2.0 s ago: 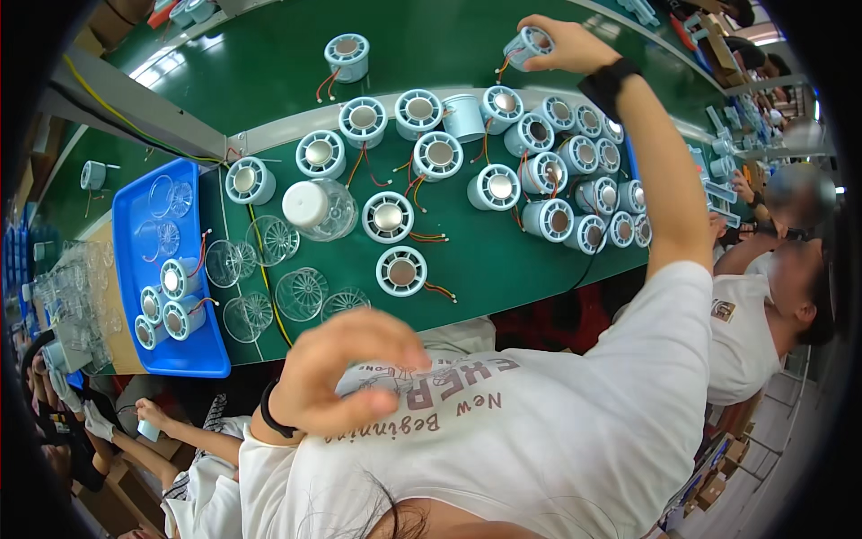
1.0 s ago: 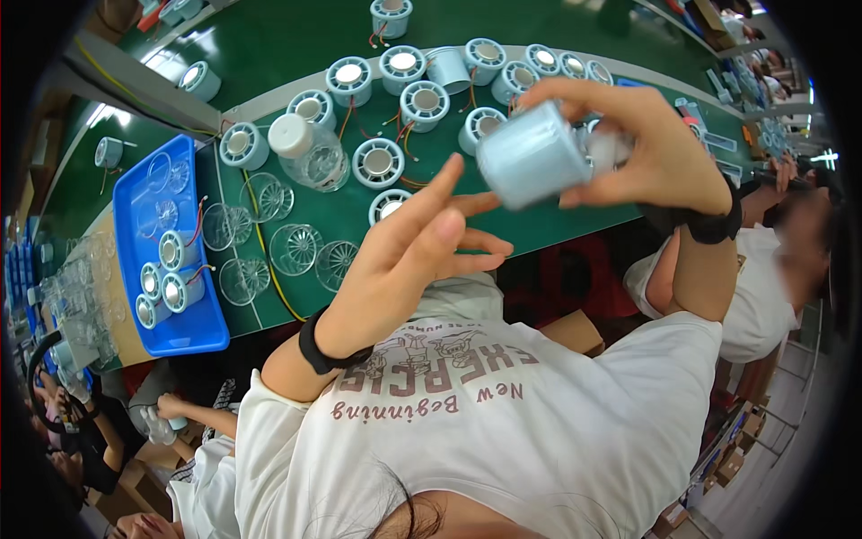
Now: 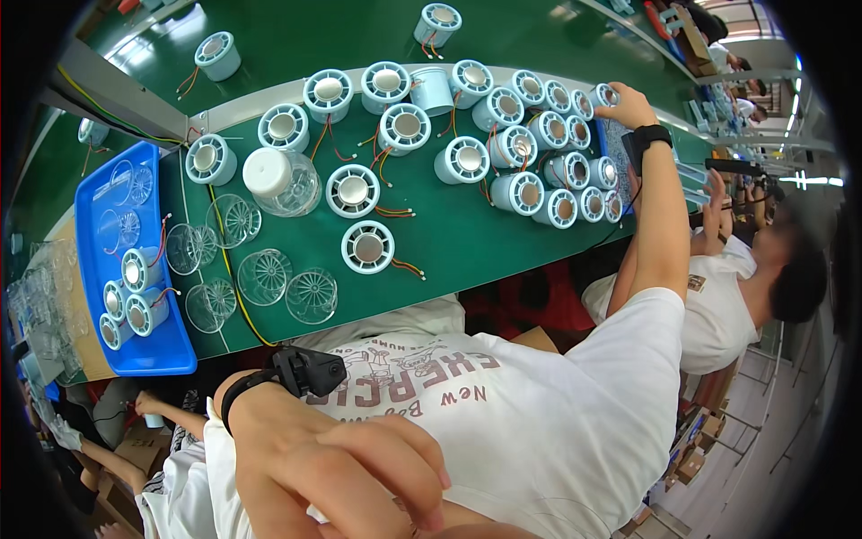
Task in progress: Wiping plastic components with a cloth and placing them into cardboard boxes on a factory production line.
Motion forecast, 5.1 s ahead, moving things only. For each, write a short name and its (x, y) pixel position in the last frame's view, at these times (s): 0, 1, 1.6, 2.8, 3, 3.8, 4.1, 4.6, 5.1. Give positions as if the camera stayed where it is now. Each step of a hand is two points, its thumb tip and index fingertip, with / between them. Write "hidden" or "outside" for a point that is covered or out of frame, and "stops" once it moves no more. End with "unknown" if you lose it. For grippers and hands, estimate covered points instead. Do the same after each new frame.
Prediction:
light blue cylindrical housing with wires: (605, 96) hidden hidden (580, 118) stops
light blue cylindrical housing with wires: (436, 24) (492, 26) (484, 292) (453, 346) (375, 377) (267, 322) (257, 330) stops
light blue cylindrical housing with wires: (217, 55) (217, 55) (217, 55) (217, 55) (217, 55) (217, 55) (408, 27) (383, 317) (392, 368)
white wiping cloth: hidden hidden (572, 211) (559, 301) (567, 291) hidden hidden (479, 260) (483, 299)
left hand: outside (374, 425)/(414, 446) (397, 236)/(452, 219) (463, 349)/(451, 271) (381, 368)/(372, 310) (296, 332)/(244, 298) (282, 375)/(227, 339) (395, 339)/(325, 271) (353, 341)/(392, 276)
right hand: (603, 116)/(607, 81) (493, 46)/(478, 10) (537, 262)/(496, 184) (557, 297)/(562, 287) (570, 285)/(557, 286) (459, 17)/outside (477, 26)/outside (430, 316)/(386, 203) (451, 343)/(394, 265)

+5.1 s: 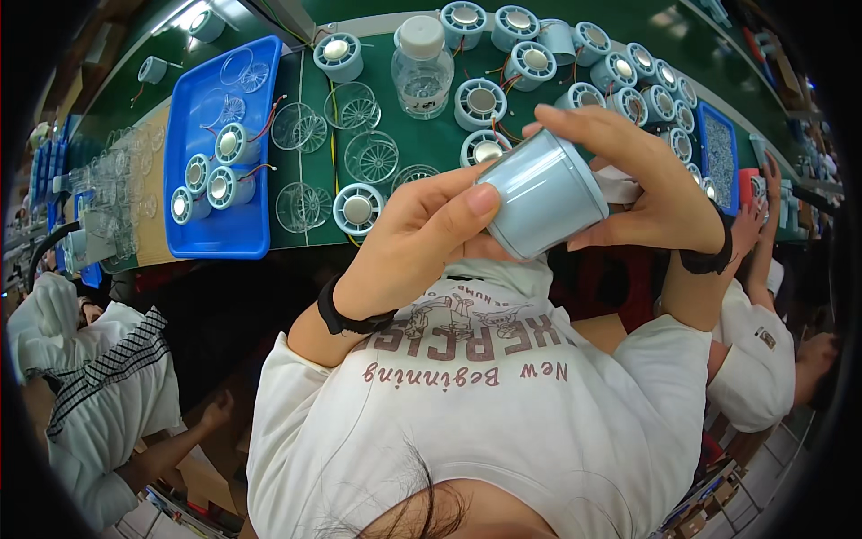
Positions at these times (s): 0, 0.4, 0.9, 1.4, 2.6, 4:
light blue cylindrical housing with wires: (541, 194) (587, 163) (583, 154) stops
light blue cylindrical housing with wires: outside outside outside outside (573, 132) (707, 125)
white wiping cloth: (617, 186) (632, 184) (620, 175) hidden (645, 146) hidden
left hand: (487, 188)/(525, 160) (411, 201)/(442, 160) (411, 200)/(432, 158) (415, 191)/(432, 159) (554, 217)/(541, 101) (444, 179)/(455, 143)
right hand: (570, 244)/(543, 124) (593, 213)/(589, 134) (599, 167)/(618, 120) (610, 64)/(599, 33) (637, 221)/(594, 93) (708, 128)/(713, 98)

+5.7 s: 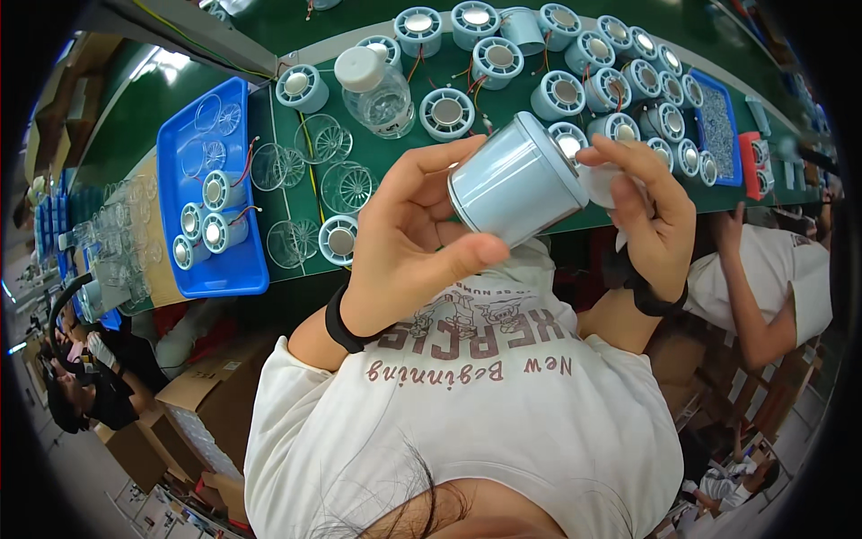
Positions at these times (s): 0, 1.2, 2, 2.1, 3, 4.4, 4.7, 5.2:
light blue cylindrical housing with wires: (517, 182) (696, 108) hidden hidden hidden hidden hidden hidden
light blue cylindrical housing with wires: outside outside outside outside (550, 199) (716, 138) hidden hidden
white wiping cloth: (599, 183) hidden outside outside (642, 204) hidden hidden hidden
left hand: (504, 253)/(481, 142) (483, 200)/(487, 151) (446, 245)/(463, 198) (431, 250)/(450, 203) (531, 260)/(505, 135) (478, 191)/(523, 199) (498, 194)/(542, 191) (500, 200)/(543, 193)
right hand: (602, 197)/(602, 122) (678, 119)/(699, 101) outside outside (610, 238)/(565, 133) (709, 138)/(722, 136) (714, 135)/(724, 134) (700, 137)/(711, 122)

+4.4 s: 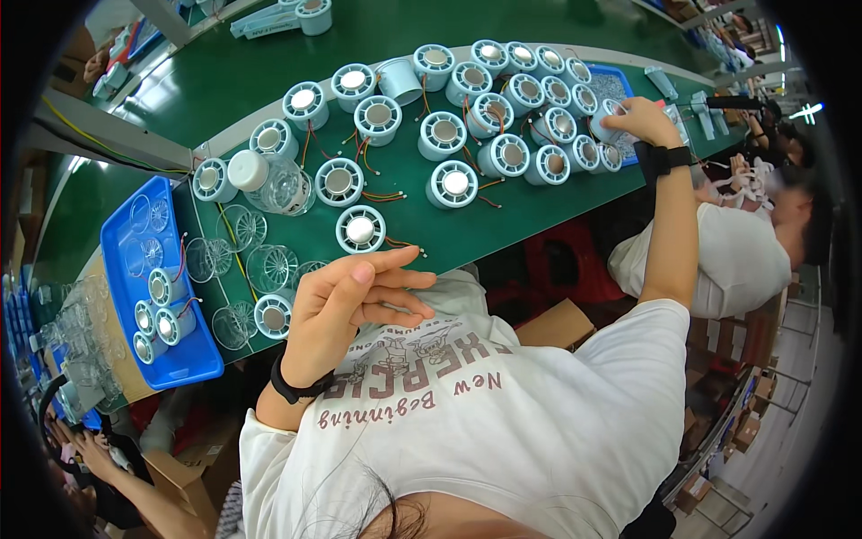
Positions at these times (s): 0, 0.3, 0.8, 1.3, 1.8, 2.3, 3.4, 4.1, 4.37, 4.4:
pair of clear round plastic covers: (288, 272) (288, 272) (288, 272) (288, 272) (288, 272) (293, 258) (132, 283) (123, 284) stops
left hand: (360, 264)/(410, 253) (380, 260)/(425, 242) (384, 265)/(427, 244) (335, 328)/(364, 287) (253, 349)/(230, 328) (314, 268)/(307, 270) (123, 277)/(115, 283) (234, 298)/(259, 270) (226, 285)/(232, 245) (231, 284)/(238, 246)
right hand: (606, 122)/(621, 114) (614, 115)/(624, 111) (599, 123)/(609, 104) (462, 26)/outside (362, 286)/(332, 286) (384, 240)/(371, 226) (381, 243)/(366, 234) unknown

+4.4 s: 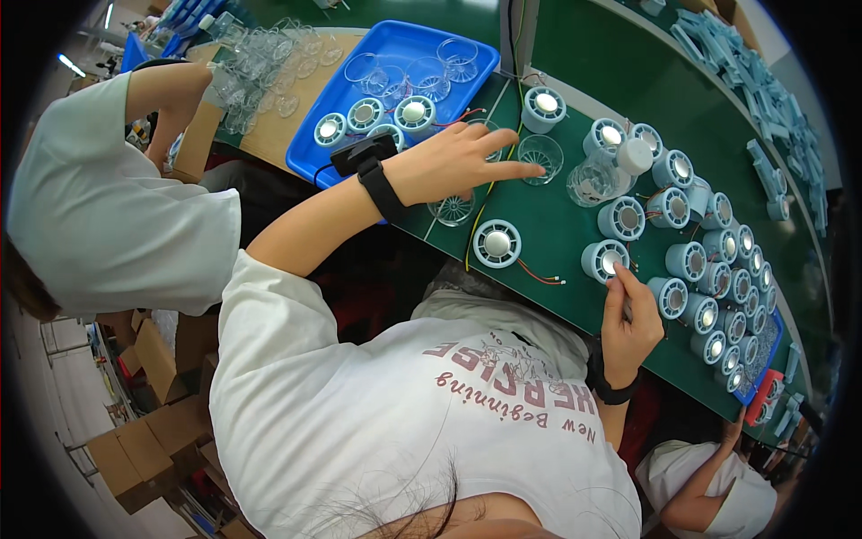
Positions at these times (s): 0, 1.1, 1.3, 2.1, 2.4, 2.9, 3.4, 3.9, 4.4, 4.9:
white wiping cloth: hidden hidden hidden (630, 318) (605, 325) (612, 293) (582, 288) (664, 164) (648, 168) (679, 187)
bunch of three clear round plastic covers: (493, 164) (410, 18) (411, 43) (441, 56) hidden hidden hidden hidden hidden hidden
left hand: (481, 180)/(528, 168) (402, 10)/(409, 4) (401, 36)/(407, 30) (442, 72)/(448, 47) (584, 368)/(596, 323) (611, 294)/(603, 275) (594, 275)/(600, 239) (497, 252)/(522, 213) (517, 261)/(531, 214) (560, 152)/(582, 100)
right hand: (618, 282)/(623, 268) (626, 280)/(628, 265) (628, 283)/(630, 268) (646, 300)/(652, 278) (619, 328)/(627, 302) (645, 328)/(649, 280) (582, 312)/(579, 268) (649, 167)/(674, 139) (628, 176)/(664, 167) (682, 203)/(688, 176)

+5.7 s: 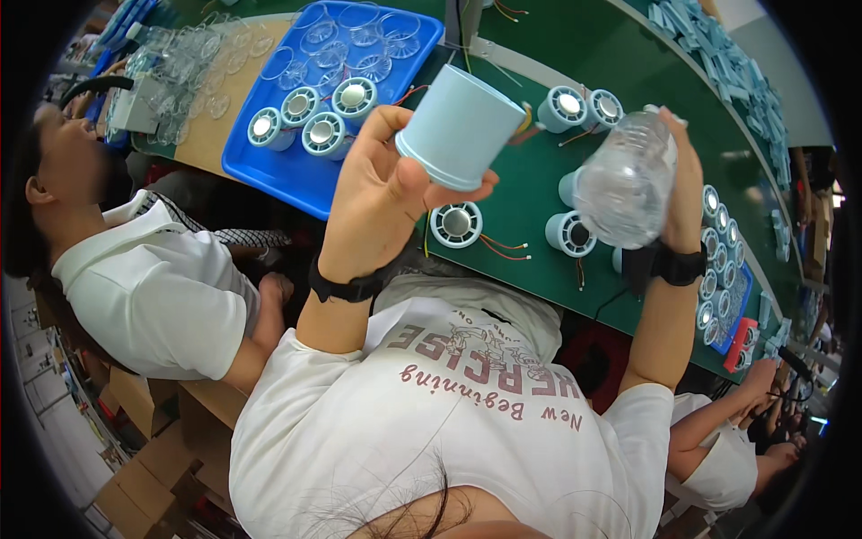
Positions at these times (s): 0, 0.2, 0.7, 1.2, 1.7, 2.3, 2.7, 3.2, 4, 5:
light blue cylindrical housing with wires: (459, 128) (449, 160) (445, 185) (476, 168) (504, 191) (503, 191) (503, 207) (506, 220) (467, 183) (281, 185)
white wiping cloth: (667, 135) (573, 138) (571, 123) (578, 234) (520, 248) (563, 201) (642, 161) (595, 165) (662, 163) (727, 148)
clear plastic bottle with white cap: (628, 179) (647, 172) (526, 125) (548, 119) stops
left hand: (406, 160)/(422, 90) (346, 181)/(438, 115) (368, 203)/(423, 132) (488, 230)/(415, 163) (496, 249)/(466, 206) (506, 248)/(476, 216) (502, 231)/(466, 226) (493, 232)/(492, 255) (410, 177)/(454, 151) (292, 179)/(253, 166)
right hand: (671, 114)/(656, 111) (623, 116)/(608, 109) (550, 128)/(569, 111) (591, 200)/(591, 175) (527, 257)/(507, 224) (536, 251)/(527, 211) (612, 183)/(607, 165) (571, 234)/(568, 219) (626, 201)/(631, 176) (731, 125)/(746, 144)

